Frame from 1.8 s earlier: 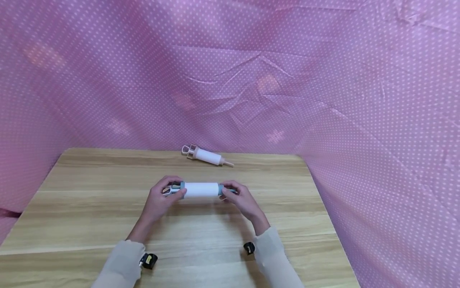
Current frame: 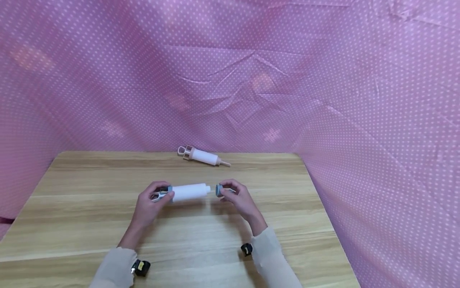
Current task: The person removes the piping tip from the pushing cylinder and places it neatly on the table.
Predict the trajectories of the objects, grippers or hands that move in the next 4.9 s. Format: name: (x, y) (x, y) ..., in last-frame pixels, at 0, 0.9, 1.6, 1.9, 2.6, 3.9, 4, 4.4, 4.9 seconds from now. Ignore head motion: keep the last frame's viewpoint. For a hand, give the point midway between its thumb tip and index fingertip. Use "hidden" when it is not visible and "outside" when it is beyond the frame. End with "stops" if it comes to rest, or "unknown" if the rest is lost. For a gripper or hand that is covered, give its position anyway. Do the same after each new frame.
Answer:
white piping cylinder with blue collar: (187, 192) (173, 195) (170, 196) (169, 196) (170, 198) (158, 207) stops
blue piping tip: (229, 190) (231, 191) (230, 195) (230, 195) (231, 193) (217, 185) (218, 186) (215, 190) (213, 192)
blue coupler ring: (218, 190) (220, 191) (219, 195) (219, 195) (219, 193) (209, 186) (208, 186) (205, 191) (204, 193)
left hand: (169, 188) (156, 190) (153, 192) (153, 192) (152, 189) (193, 191) (195, 192) (200, 194) (201, 193)
right hand: (217, 187) (218, 188) (217, 192) (217, 191) (218, 189) (207, 184) (206, 184) (203, 188) (202, 191)

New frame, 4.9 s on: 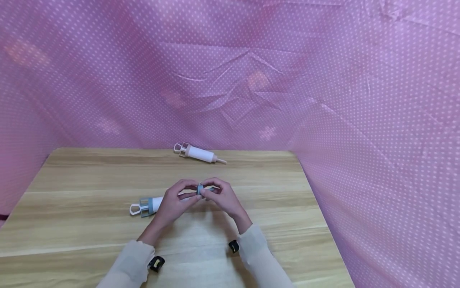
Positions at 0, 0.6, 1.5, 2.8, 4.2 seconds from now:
blue piping tip: (209, 189) (206, 189) (203, 188) (204, 188) (194, 192)

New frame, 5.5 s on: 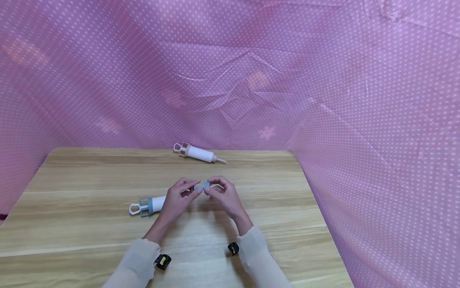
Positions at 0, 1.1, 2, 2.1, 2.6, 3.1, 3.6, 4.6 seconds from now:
blue piping tip: (199, 187) (211, 183) (216, 189) (216, 191) (216, 196) stops
blue coupler ring: (206, 185) (222, 181) (230, 187) (231, 187) (232, 191) (233, 192) (229, 191) (227, 194)
left hand: (198, 184) (204, 181) (209, 187) (210, 188) (210, 192) (210, 193) (208, 190) (209, 187)
right hand: (204, 185) (217, 179) (224, 186) (225, 187) (225, 191) (225, 192) (223, 190) (223, 179)

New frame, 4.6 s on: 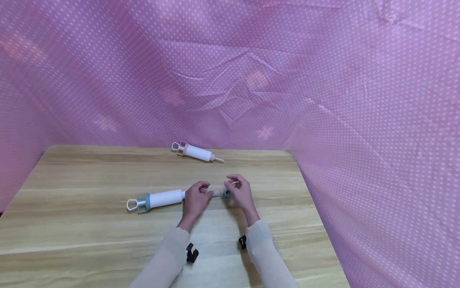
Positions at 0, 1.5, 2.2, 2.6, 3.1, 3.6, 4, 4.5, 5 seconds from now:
pink and white piping syringe: (198, 153) (198, 153) (198, 154) (198, 155) (198, 157) (200, 154) (200, 155) (204, 165) (205, 172)
left hand: (209, 187) (180, 147) (179, 145) (180, 148) (183, 151) (183, 149) (182, 149) (181, 156) (187, 169)
right hand: (224, 180) (215, 159) (213, 157) (212, 159) (211, 160) (212, 156) (213, 157) (220, 165) (221, 173)

